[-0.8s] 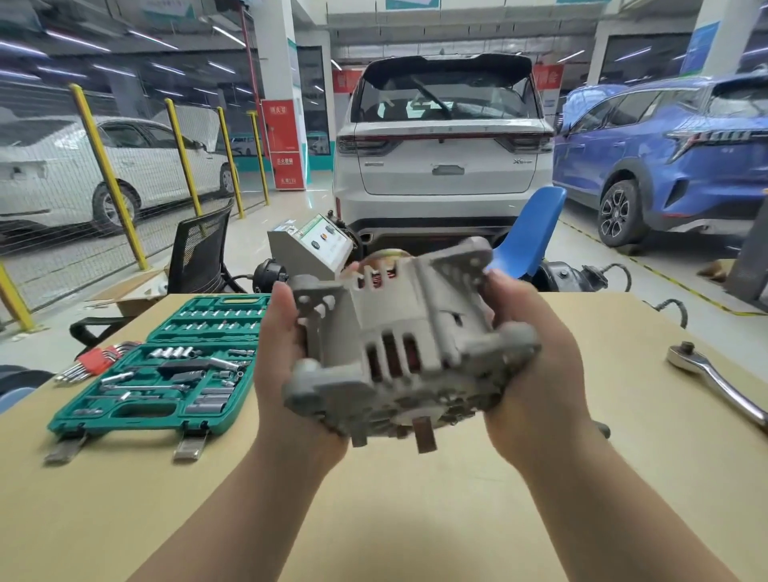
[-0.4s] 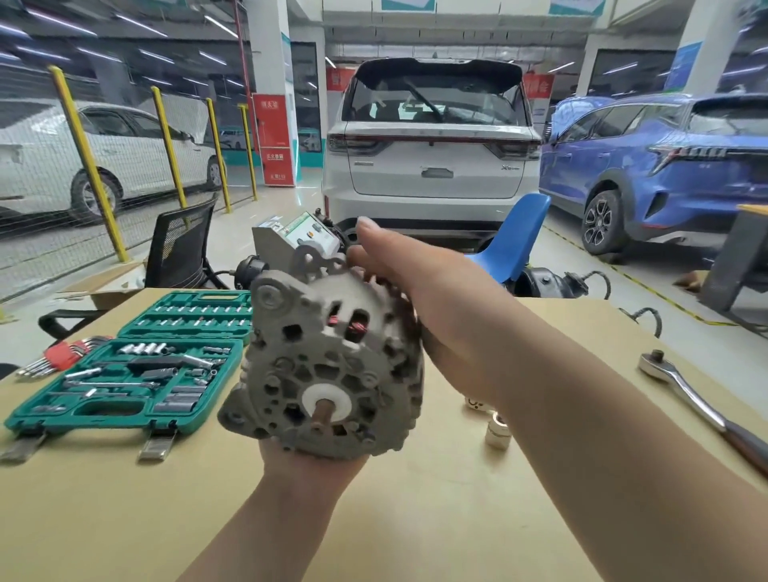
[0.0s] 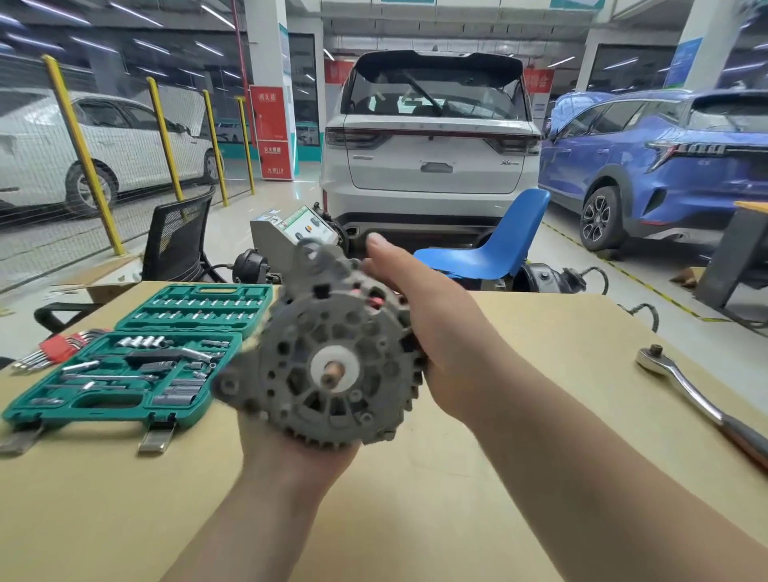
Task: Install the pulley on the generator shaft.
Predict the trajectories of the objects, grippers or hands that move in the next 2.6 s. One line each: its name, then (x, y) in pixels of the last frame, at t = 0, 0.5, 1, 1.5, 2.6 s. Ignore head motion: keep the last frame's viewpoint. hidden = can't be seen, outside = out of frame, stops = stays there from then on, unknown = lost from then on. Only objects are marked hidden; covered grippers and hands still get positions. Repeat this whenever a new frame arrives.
gray metal generator (alternator): hidden (386, 352) (411, 348) (376, 364) (369, 390)

